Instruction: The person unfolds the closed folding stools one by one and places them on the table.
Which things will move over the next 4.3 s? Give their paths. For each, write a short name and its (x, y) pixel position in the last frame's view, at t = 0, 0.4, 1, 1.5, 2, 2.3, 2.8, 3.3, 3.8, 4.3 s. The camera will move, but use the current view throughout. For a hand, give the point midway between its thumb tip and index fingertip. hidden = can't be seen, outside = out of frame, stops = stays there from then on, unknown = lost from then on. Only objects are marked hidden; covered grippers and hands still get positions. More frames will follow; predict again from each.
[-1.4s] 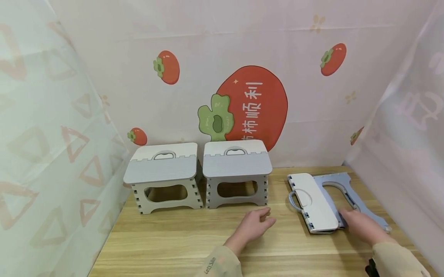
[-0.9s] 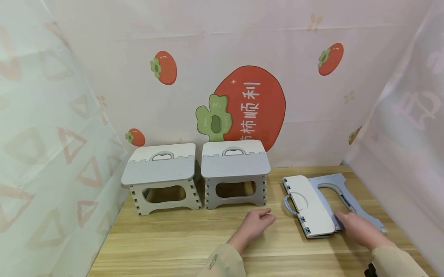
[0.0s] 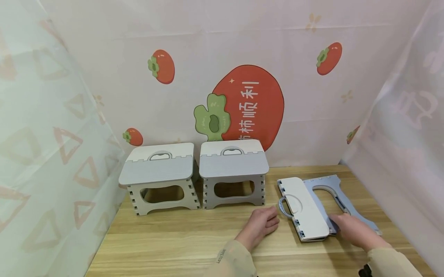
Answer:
left hand: (273, 209) (272, 208) (277, 206) (278, 205) (278, 206) (278, 206) (279, 206) (280, 205) (278, 202) (279, 199)

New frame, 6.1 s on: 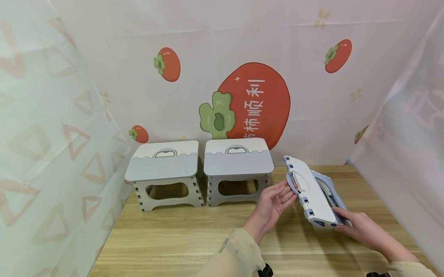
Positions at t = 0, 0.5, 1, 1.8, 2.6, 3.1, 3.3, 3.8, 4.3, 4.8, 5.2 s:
blue and white folding stool: (321, 196) (319, 195) (317, 195) (313, 194) (310, 192) (308, 192) (307, 192) (306, 191) (305, 190) stops
left hand: (285, 184) (286, 180) (285, 178) (284, 174) (285, 169) (287, 166) (288, 165) (291, 163) (293, 162) stops
right hand: (331, 220) (328, 218) (326, 218) (322, 218) (317, 216) (314, 215) (312, 214) (310, 214) (307, 214) (303, 214) (301, 215)

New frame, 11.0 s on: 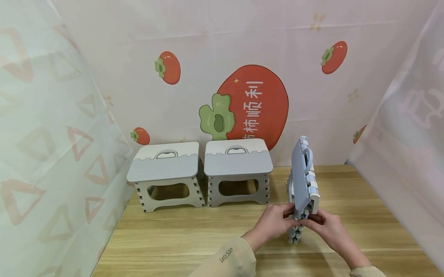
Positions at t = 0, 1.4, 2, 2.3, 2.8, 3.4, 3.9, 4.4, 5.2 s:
left hand: (299, 215) (292, 216) (289, 214) (288, 215) (286, 214) stops
right hand: (299, 214) (302, 214) (303, 215) (304, 217) (307, 217) (313, 217) (315, 219) (318, 218) unknown

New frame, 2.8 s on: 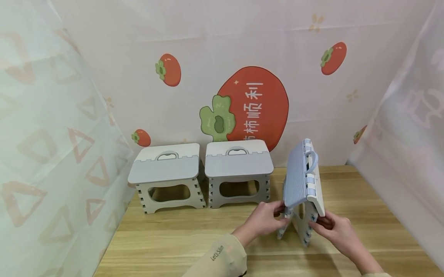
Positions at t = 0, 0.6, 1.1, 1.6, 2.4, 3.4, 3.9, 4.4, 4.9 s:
right hand: (308, 218) (313, 218) (316, 219) (318, 219) unknown

